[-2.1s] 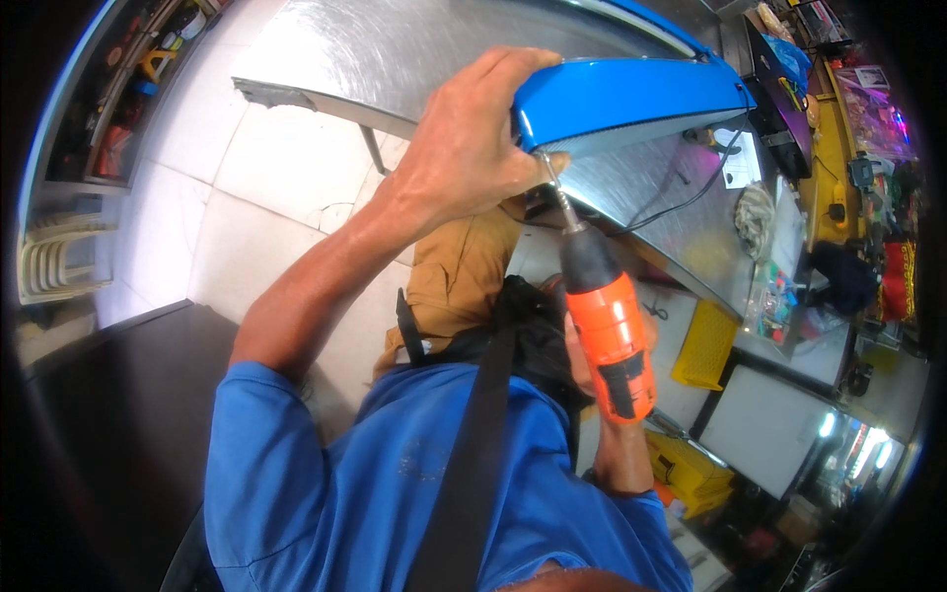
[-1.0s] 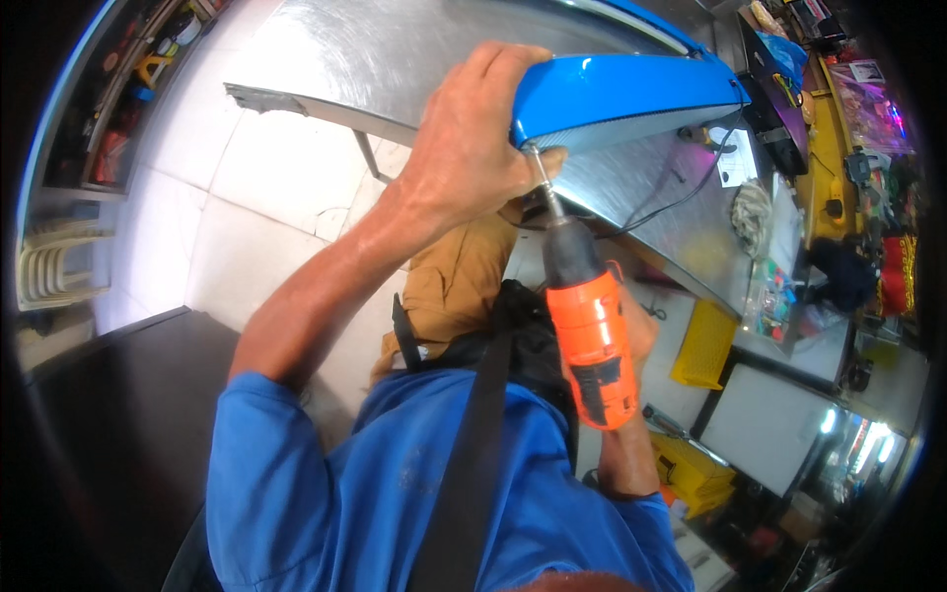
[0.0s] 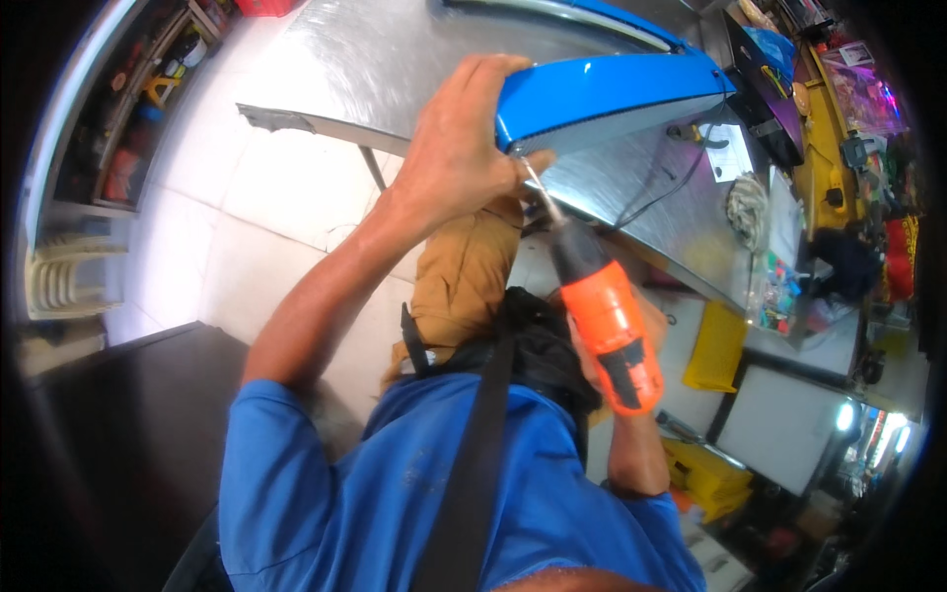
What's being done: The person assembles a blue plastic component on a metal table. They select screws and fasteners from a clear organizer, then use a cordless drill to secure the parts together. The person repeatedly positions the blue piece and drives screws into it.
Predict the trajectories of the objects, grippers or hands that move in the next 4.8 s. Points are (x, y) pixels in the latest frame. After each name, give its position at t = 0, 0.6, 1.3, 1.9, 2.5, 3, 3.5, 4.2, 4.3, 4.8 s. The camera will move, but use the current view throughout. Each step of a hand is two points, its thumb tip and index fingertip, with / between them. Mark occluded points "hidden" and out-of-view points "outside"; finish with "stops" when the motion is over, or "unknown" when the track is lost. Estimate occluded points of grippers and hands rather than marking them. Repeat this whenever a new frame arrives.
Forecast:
orange cordless drill: (604, 314) (670, 327) (613, 307) (604, 308) (604, 306) (607, 312) (669, 356) (718, 264) (724, 254) (742, 282)
blue heat sealer with ribbed grey side: (614, 98) (608, 96) (608, 97) (611, 99) (610, 98) (607, 95) (618, 116) (612, 109) stops
left hand: (549, 156)/(527, 65) (517, 168)/(511, 81) (542, 157)/(510, 70) (535, 159)/(512, 70) (537, 159)/(514, 71) (523, 163)/(551, 120) (500, 166)/(521, 166) (640, 164)/(658, 140) (650, 171)/(665, 152) (627, 187)/(642, 184)
right hand: (578, 314)/(592, 292) (622, 343)/(638, 312) (568, 323)/(595, 271) (559, 323)/(624, 246) (550, 323)/(615, 247) (554, 328)/(611, 257) (625, 357)/(681, 297) (711, 278)/(748, 228) (715, 269)/(749, 221) (708, 295)/(721, 270)

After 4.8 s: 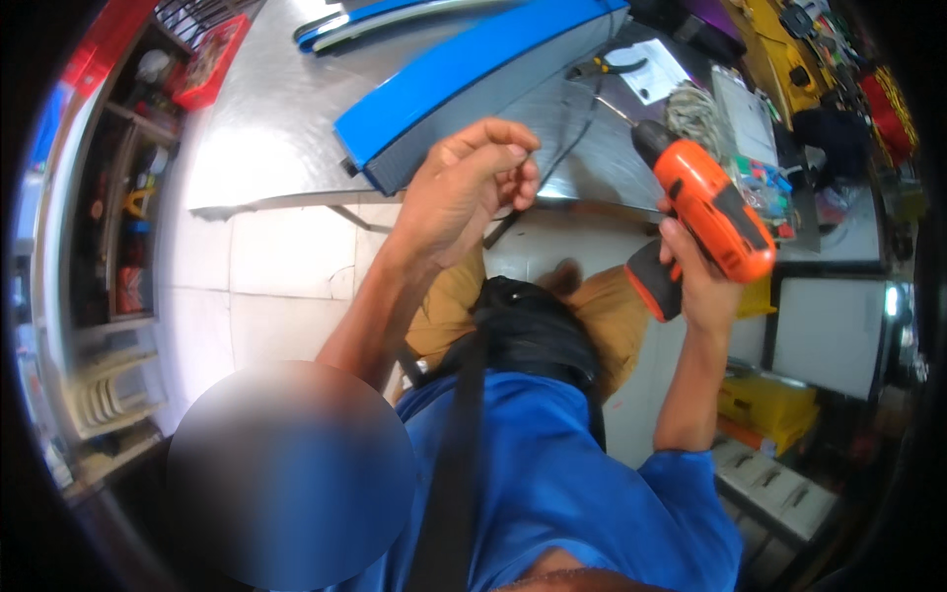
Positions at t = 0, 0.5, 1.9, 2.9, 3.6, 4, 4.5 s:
orange cordless drill: (700, 198) (649, 276) (681, 285) (538, 281) (531, 262) (519, 275) (521, 272)
blue heat sealer with ribbed grey side: (471, 83) (471, 83) (471, 83) (473, 86) (475, 80) (487, 73) (487, 77)
small metal screw: (531, 152) (495, 163) hidden hidden hidden hidden hidden
left hand: (517, 150)/(536, 140) (470, 172)/(493, 151) (549, 130)/(556, 101) (413, 216)/(389, 113) (422, 161)/(395, 67) (425, 158)/(396, 73) (433, 137)/(398, 67)
right hand: (666, 225)/(673, 193) (611, 312)/(610, 259) (645, 302)/(653, 269) (506, 308)/(529, 243) (502, 281)/(494, 255) (488, 291)/(487, 270) (482, 288)/(482, 271)

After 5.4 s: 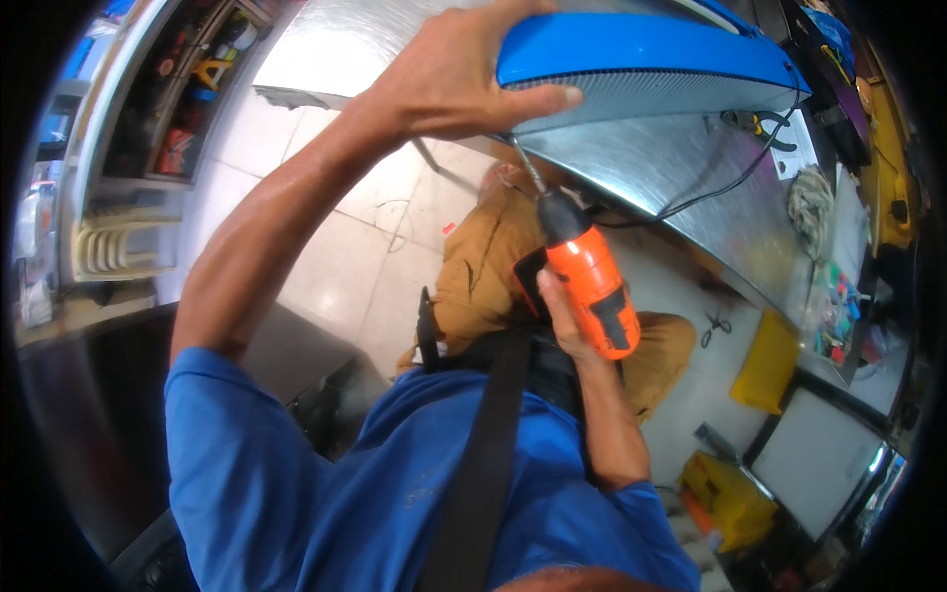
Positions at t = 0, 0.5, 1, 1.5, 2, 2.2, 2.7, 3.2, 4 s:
orange cordless drill: (586, 277) (602, 274) (615, 293) (603, 281) (603, 267) (591, 270) (624, 263) (585, 273) (579, 273)
blue heat sealer with ribbed grey side: (651, 70) (654, 75) (662, 64) (668, 63) (680, 74) (684, 72) (679, 80) (674, 78) (672, 76)
left hand: (566, 96)/(533, 17) (558, 117)/(538, 21) (628, 100)/(585, 16) (613, 88)/(594, 9) (629, 89)/(609, 16) (617, 95)/(605, 19) (645, 103)/(618, 30) (639, 93)/(601, 28) (637, 95)/(600, 37)
right hand: (537, 283)/(549, 264) (556, 281)/(571, 255) (563, 300)/(571, 265) (559, 285)/(564, 265) (587, 260)/(601, 233) (596, 261)/(612, 225) (583, 278)/(571, 245) (548, 282)/(561, 262) (567, 278)/(586, 243)

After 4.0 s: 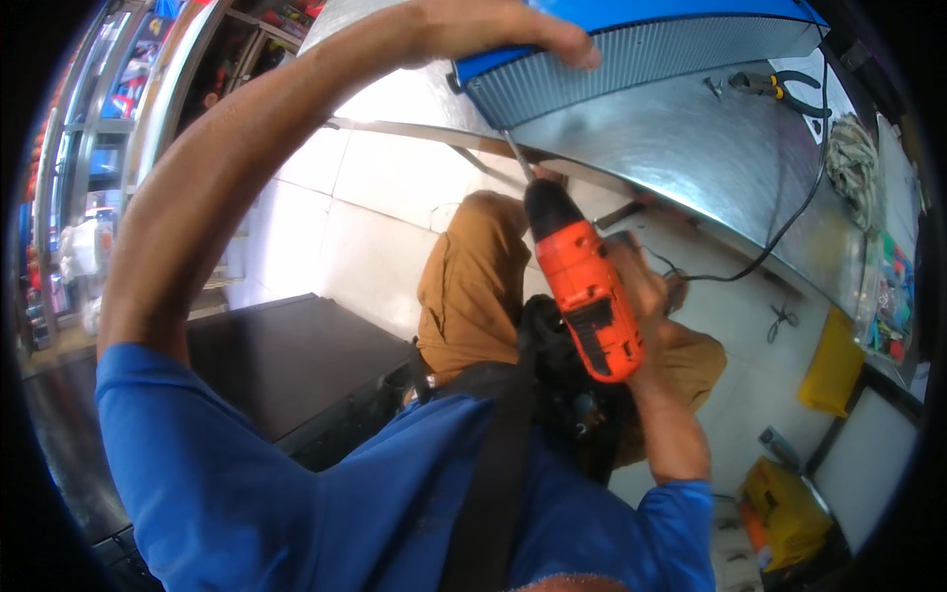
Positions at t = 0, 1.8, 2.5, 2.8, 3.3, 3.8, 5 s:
orange cordless drill: (580, 281) (554, 291) (634, 267) (620, 300) (607, 337) (615, 327) (609, 310)
blue heat sealer with ribbed grey side: (645, 33) (638, 48) (662, 30) (648, 39) (617, 88) (604, 80) (643, 69)
left hand: (588, 62)/(556, 12) (571, 64)/(541, 8) (610, 52)/outside (630, 72)/outside (580, 156)/outside (603, 96)/(583, 6) (592, 116)/(604, 26)
right hand: (568, 288)/(583, 247) (546, 297)/(566, 256) (590, 282)/(576, 252) (592, 311)/(565, 269) (563, 364)/(537, 332) (554, 346)/(540, 318) (548, 336)/(557, 304)

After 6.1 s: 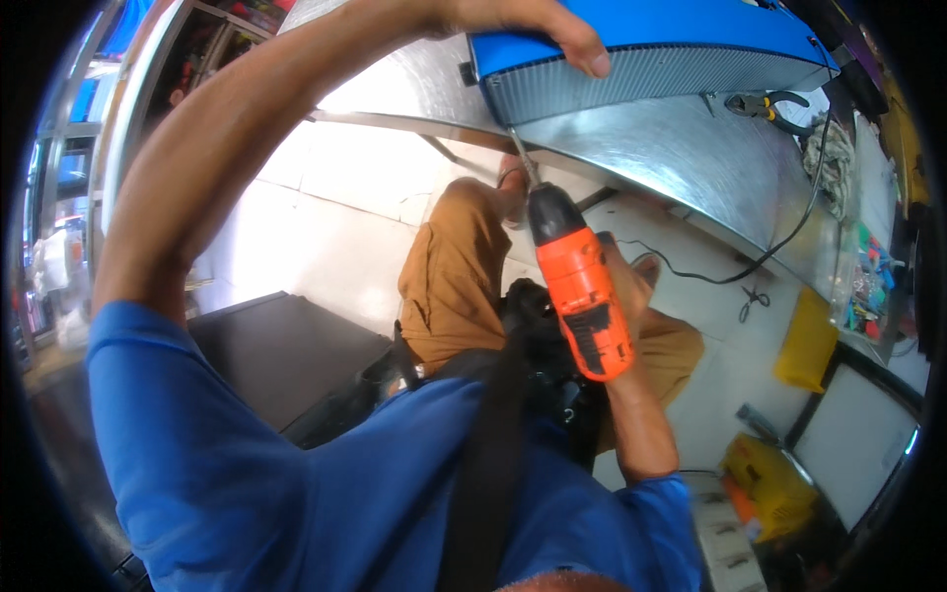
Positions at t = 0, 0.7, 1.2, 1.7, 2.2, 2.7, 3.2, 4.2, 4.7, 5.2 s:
orange cordless drill: (579, 284) (572, 285) (579, 288) (594, 287) (617, 289) (623, 283) (624, 282) (714, 319) (856, 272) (805, 144)
small metal screw: hidden hidden hidden (509, 136) (509, 136) (528, 138) hidden hidden hidden hidden
left hand: (615, 74)/(618, 13) (596, 71)/(602, 12) (597, 68)/(607, 18) (604, 69)/(604, 30) (611, 64)/outside (518, 137)/(527, 127) (520, 138)/(517, 125) (522, 141)/(509, 128) (523, 138)/(508, 126) (529, 140)/(525, 132)
right hand: (560, 277)/(578, 242) (543, 280)/(560, 268) (557, 281)/(561, 269) (551, 282)/(568, 267) (570, 286)/(581, 273) (570, 286)/(581, 278) (570, 288)/(580, 288) (647, 329)/(675, 312) (824, 279)/(857, 262) (805, 175)/(837, 150)

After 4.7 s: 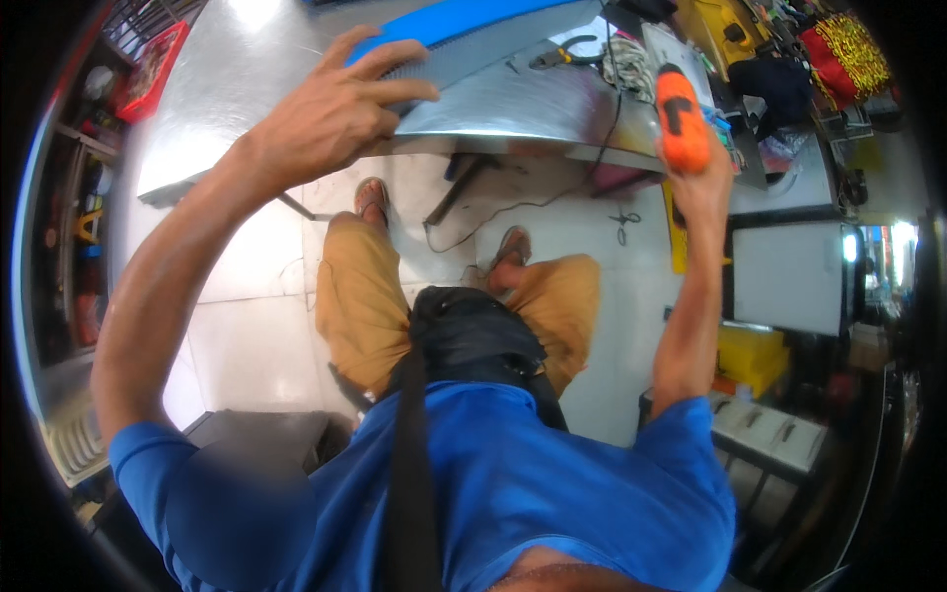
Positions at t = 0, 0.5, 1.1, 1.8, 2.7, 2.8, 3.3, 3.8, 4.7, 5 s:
orange cordless drill: (681, 124) (603, 64) stops
blue heat sealer with ribbed grey side: (476, 33) (468, 30) (458, 33) (458, 33) (458, 33) (458, 33) (458, 33) (451, 33) stops
small metal screw: hidden hidden (417, 155) (433, 138) (466, 180) (463, 176) hidden hidden (382, 101) (378, 98)
left hand: (386, 138)/(373, 133) (391, 138)/(386, 135) (409, 156)/(399, 142) (421, 139)/(429, 124) (393, 134)/(418, 162) (398, 152)/(420, 181) (399, 161)/(371, 147) (418, 125)/(347, 34) (389, 104)/(359, 37) (386, 104)/(359, 37)
right hand: (657, 142)/(679, 118) (610, 85)/(632, 56) (415, 152)/(416, 152) (459, 138)/(435, 147) (469, 196)/(475, 189) (467, 196)/(473, 189) (462, 206)/(465, 200) (429, 153)/(432, 148) (394, 114)/(401, 106) (391, 109)/(397, 104)

